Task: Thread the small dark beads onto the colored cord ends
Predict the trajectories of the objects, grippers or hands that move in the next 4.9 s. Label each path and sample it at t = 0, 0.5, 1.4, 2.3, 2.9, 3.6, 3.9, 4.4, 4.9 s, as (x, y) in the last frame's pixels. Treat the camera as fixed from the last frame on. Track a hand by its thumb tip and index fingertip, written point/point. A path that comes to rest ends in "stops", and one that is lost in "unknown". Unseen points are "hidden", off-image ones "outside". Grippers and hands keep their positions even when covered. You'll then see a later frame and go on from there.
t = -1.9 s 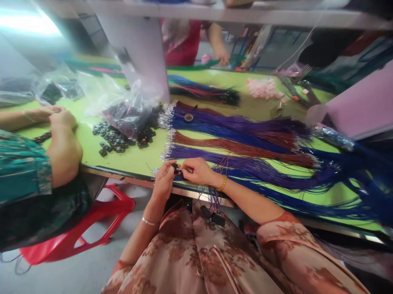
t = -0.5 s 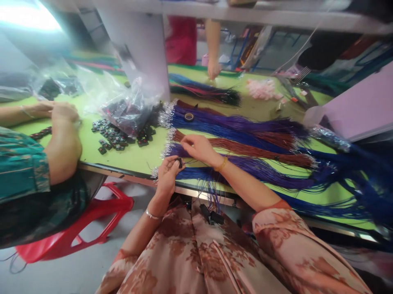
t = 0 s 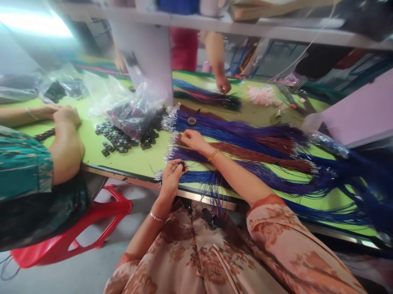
small dark square bead: hidden hidden hidden hidden hidden (153, 156) (145, 155) (169, 172) (177, 172)
left hand: (183, 165)/(180, 162) (183, 164)/(181, 160) (186, 166)/(184, 161) (217, 215)/(226, 207) (139, 150)/(126, 141) (157, 159)/(158, 156) (149, 157)/(147, 154) (175, 174)/(173, 163) (178, 175)/(177, 163)
right hand: (183, 139)/(183, 142) (190, 163)/(191, 166) (189, 167)/(189, 167) (185, 174)/(185, 174) (184, 174)/(184, 172) (188, 168)/(188, 169) (184, 167)/(184, 167) (184, 170)/(186, 172) (185, 174)/(187, 176)

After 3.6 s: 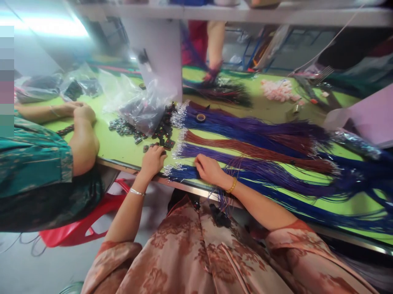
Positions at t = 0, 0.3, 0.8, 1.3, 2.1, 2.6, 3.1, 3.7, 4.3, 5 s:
small dark square bead: (162, 152) (154, 151) (177, 168) (186, 168) (187, 169) (186, 170) (187, 168) (188, 167) stops
left hand: (166, 155)/(166, 152) (158, 153)/(156, 149) (184, 170)/(182, 159) (187, 171)/(185, 159) (190, 174)/(186, 164) (189, 173)/(185, 164) (190, 172)/(187, 162) (189, 166)/(188, 161) stops
right hand: (196, 164)/(196, 166) (192, 163)/(193, 163) (192, 166)/(194, 168) (194, 170)/(196, 172) (194, 172)/(196, 175) (192, 173)/(192, 175) (201, 153)/(200, 153) (192, 151)/(190, 149) (195, 166)/(195, 166) (196, 170)/(196, 172)

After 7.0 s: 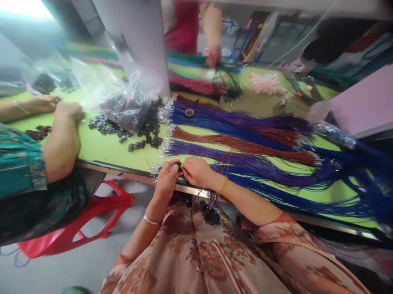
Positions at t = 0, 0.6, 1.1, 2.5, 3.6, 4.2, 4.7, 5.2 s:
small dark square bead: (179, 167) (177, 165) (177, 161) (178, 163) (180, 159) (181, 159) stops
left hand: (179, 165)/(178, 161) (179, 164)/(176, 161) (176, 159)/(175, 156) (178, 161)/(177, 158) (179, 156)/(179, 153) (180, 157)/(178, 153) (183, 157)/(180, 154) (185, 159)/(180, 156)
right hand: (183, 170)/(184, 171) (181, 167)/(182, 169) (195, 140)/(194, 142) (190, 123)/(191, 124) (187, 155)/(187, 156) (187, 158)/(188, 159) stops

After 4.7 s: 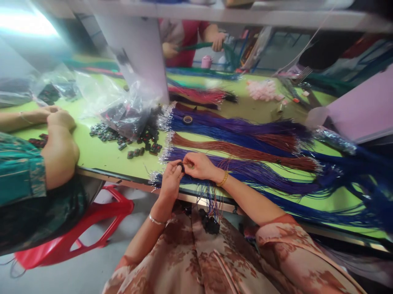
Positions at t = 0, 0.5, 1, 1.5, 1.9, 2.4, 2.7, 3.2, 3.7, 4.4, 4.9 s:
small dark square bead: hidden hidden hidden hidden (128, 160) (140, 169) (169, 171) stops
left hand: (181, 165)/(179, 162) (183, 167)/(179, 164) (236, 231)/(241, 216) (136, 161)/(137, 153) (133, 160)/(131, 159) (139, 163)/(140, 159) (169, 170)/(170, 162) (171, 172)/(173, 164) (175, 175)/(173, 169) (179, 172)/(177, 167) (180, 172)/(177, 168)
right hand: (186, 166)/(186, 166) (186, 164)/(187, 167) (187, 165)/(188, 167) (183, 169)/(184, 171) (179, 167)/(180, 168) (175, 169)/(176, 170) (179, 173)/(181, 174) (180, 175)/(182, 177) (178, 179)/(179, 182) (189, 150)/(189, 151) (199, 148)/(197, 150)

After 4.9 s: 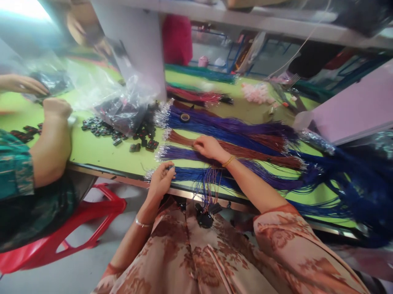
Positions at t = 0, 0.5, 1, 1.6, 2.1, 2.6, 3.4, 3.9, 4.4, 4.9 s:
small dark square bead: (168, 169) (169, 169) (170, 168) (171, 166) (176, 166) (176, 168) (175, 169) (174, 164) stops
right hand: (196, 146)/(194, 148) (198, 148)/(197, 150) (196, 148)/(195, 147) (172, 152)/(173, 149) (181, 163)/(183, 165) (184, 170)/(187, 172) (181, 172)/(182, 174) (183, 138)/(182, 138) (184, 135)/(184, 135) (179, 153)/(180, 155)

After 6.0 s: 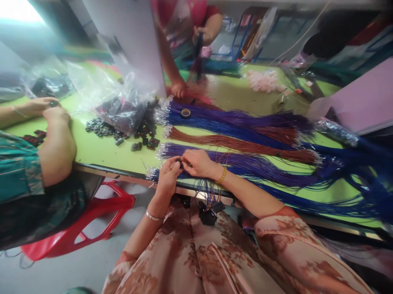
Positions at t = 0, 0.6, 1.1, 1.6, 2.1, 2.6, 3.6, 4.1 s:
small dark square bead: hidden hidden hidden hidden hidden (132, 150) (149, 163) (168, 167)
left hand: (181, 162)/(179, 158) (187, 167)/(186, 161) (232, 227)/(242, 213) unknown
right hand: (184, 163)/(184, 163) (192, 152)/(193, 157) (196, 147)/(195, 150) (180, 163)/(179, 164) (178, 168)/(178, 169) (178, 167)/(179, 168) (171, 168)/(174, 170) (177, 171)/(178, 173)

